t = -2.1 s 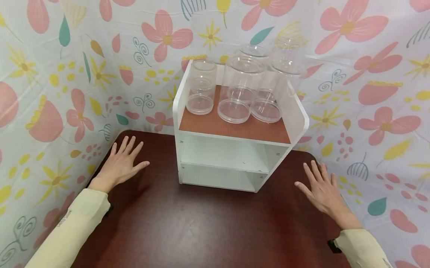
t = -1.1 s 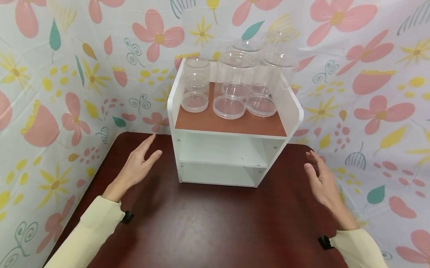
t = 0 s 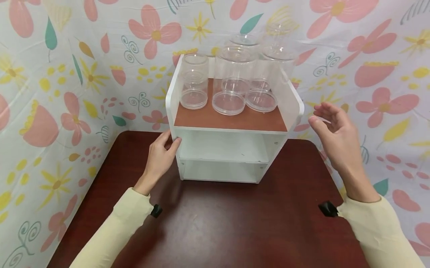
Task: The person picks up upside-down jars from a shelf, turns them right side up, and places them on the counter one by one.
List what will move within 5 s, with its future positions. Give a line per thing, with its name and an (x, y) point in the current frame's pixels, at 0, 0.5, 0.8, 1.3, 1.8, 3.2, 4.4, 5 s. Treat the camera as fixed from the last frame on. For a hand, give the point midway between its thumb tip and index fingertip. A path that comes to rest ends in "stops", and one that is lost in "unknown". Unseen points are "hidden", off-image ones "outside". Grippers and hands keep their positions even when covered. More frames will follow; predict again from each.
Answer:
large clear plastic jar with lid: (269, 79) (269, 79) (269, 79) (269, 79) (269, 79) (269, 79) (292, 76) (303, 97)
right hand: (323, 109) (317, 87) (310, 78) (301, 67) (292, 67) (282, 62) (314, 60) (338, 81)

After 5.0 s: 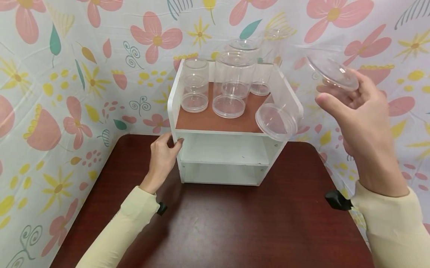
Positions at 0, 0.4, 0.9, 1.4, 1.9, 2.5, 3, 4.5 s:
large clear plastic jar with lid: (302, 100) (315, 115) (320, 133) (315, 143) (302, 153) (286, 163) (276, 169) (256, 182)
left hand: (188, 137) (188, 137) (188, 138) (188, 139) (187, 138) (188, 138) (188, 138) (208, 175)
right hand: (335, 85) (348, 102) (355, 123) (347, 135) (334, 145) (315, 155) (302, 161) (280, 174)

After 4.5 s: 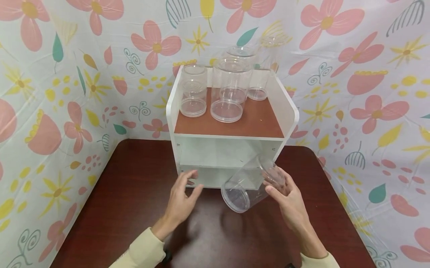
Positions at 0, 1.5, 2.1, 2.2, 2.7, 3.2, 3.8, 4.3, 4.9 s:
large clear plastic jar with lid: (253, 185) (240, 187) (222, 183) (219, 183) (209, 180) (200, 182) (201, 180) (204, 186) (207, 192)
left hand: (207, 178) (227, 198) (209, 190) (206, 188) (195, 180) (195, 175) (202, 169) (210, 176) (215, 184)
right hand: (277, 177) (269, 180) (289, 154) (288, 151) (283, 146) (281, 148) stops

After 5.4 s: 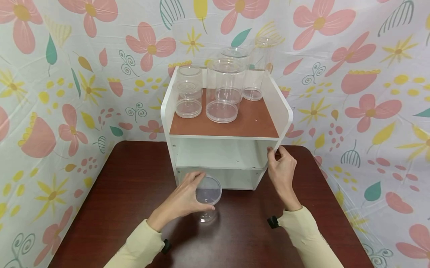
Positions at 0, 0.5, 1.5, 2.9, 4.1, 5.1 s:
left hand: (216, 190) (221, 192) (221, 192) (212, 89) (227, 66) (227, 67)

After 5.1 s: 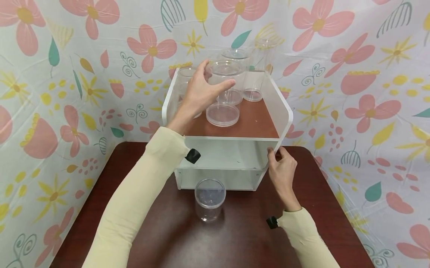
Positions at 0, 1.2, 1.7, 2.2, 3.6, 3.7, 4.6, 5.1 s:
large clear plastic jar with lid: (224, 92) (213, 112) (204, 127) (204, 147) (224, 172) (224, 172) (229, 171) (233, 173)
left hand: (227, 69) (208, 88) (196, 106) (194, 128) (215, 156) (216, 156) (218, 157) (221, 159)
right hand: (277, 149) (278, 149) (277, 148) (276, 148) (282, 158) (282, 160) (256, 186) (253, 189)

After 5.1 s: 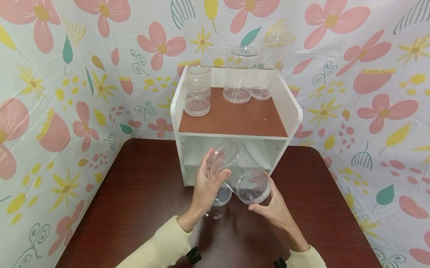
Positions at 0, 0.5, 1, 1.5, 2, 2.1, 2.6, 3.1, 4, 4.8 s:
large clear plastic jar with lid: (240, 171) (245, 174) (262, 174) (275, 172) (285, 171) (287, 170) (289, 171) (283, 176) (261, 186) (250, 195)
left hand: (228, 157) (230, 161) (215, 158) (191, 153) (183, 145) (184, 143) (189, 139) stops
right hand: (260, 188) (267, 187) (284, 182) (299, 180) (314, 175) (318, 173) (324, 169) (304, 171) (274, 179) (259, 188)

